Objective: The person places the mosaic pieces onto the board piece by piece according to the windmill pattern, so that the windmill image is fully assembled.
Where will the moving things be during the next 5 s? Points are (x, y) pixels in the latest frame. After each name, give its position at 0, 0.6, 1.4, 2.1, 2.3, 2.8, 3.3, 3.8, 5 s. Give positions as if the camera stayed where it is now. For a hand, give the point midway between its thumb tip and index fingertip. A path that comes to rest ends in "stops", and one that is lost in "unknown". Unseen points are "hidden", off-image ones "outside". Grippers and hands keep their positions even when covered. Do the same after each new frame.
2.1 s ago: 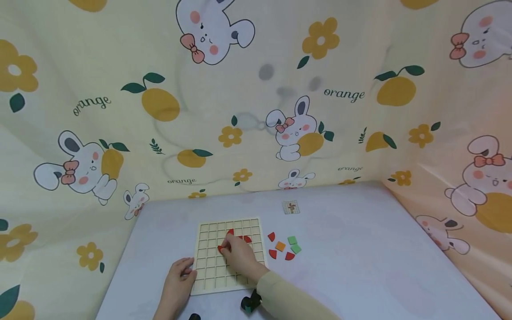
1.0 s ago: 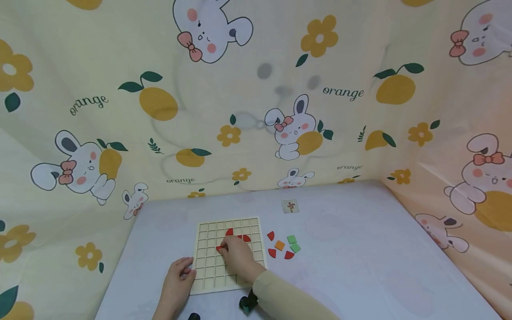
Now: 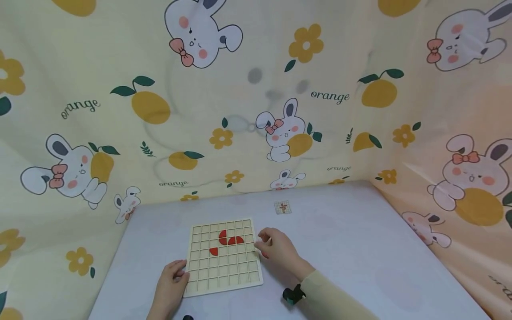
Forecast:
red quarter-circle mosaic piece: hidden hidden hidden (281, 252) (279, 248) (265, 243) (237, 249) (223, 250) (221, 251)
right hand: (261, 241) (280, 251) (283, 255) (282, 254) (281, 250) (268, 246) (241, 247) (227, 247) (226, 250)

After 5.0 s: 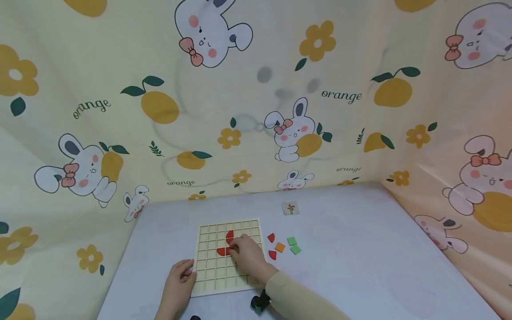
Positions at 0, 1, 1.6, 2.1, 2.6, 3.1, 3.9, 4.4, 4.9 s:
red quarter-circle mosaic piece: (271, 237) (271, 237) (271, 238) (271, 238) (272, 236) (271, 235) (270, 235) (257, 239) (240, 247)
right hand: (234, 250) (249, 243) (275, 242) (278, 241) (275, 238) (275, 238) (273, 236) (260, 240) (244, 248)

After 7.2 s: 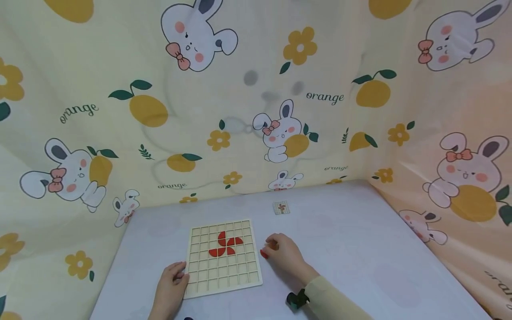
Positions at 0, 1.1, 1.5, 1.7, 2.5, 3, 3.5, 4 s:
red quarter-circle mosaic piece: (264, 253) (263, 253) (262, 255) (262, 255) (251, 241) (232, 256) stops
right hand: (269, 246) (266, 255) (267, 255) (267, 256) (254, 240) (238, 254) (235, 259) (234, 260)

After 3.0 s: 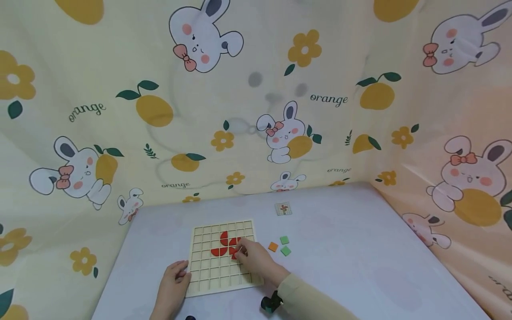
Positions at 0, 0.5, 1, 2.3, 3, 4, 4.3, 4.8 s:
right hand: (240, 254) (237, 259) (236, 260) (237, 257) (237, 256) (291, 233) stops

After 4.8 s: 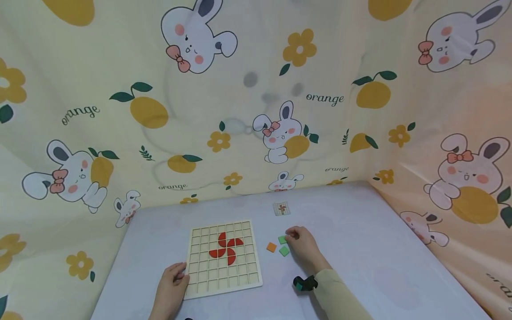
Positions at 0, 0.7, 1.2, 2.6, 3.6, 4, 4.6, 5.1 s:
green square mosaic piece: (282, 240) (282, 238) (282, 238) (259, 243) (222, 261) stops
right hand: (291, 235) (289, 237) (290, 237) (266, 241) (228, 260) (227, 261) (228, 257) (252, 244)

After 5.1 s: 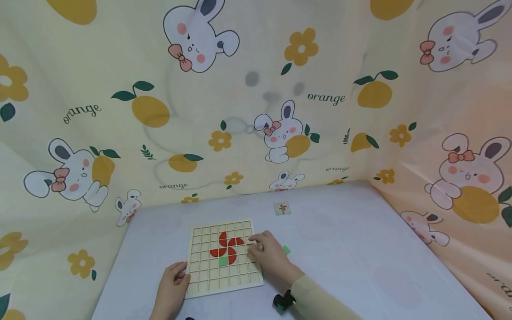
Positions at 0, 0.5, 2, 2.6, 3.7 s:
right hand: (252, 244) (270, 240) (276, 246) (276, 247) (268, 243)

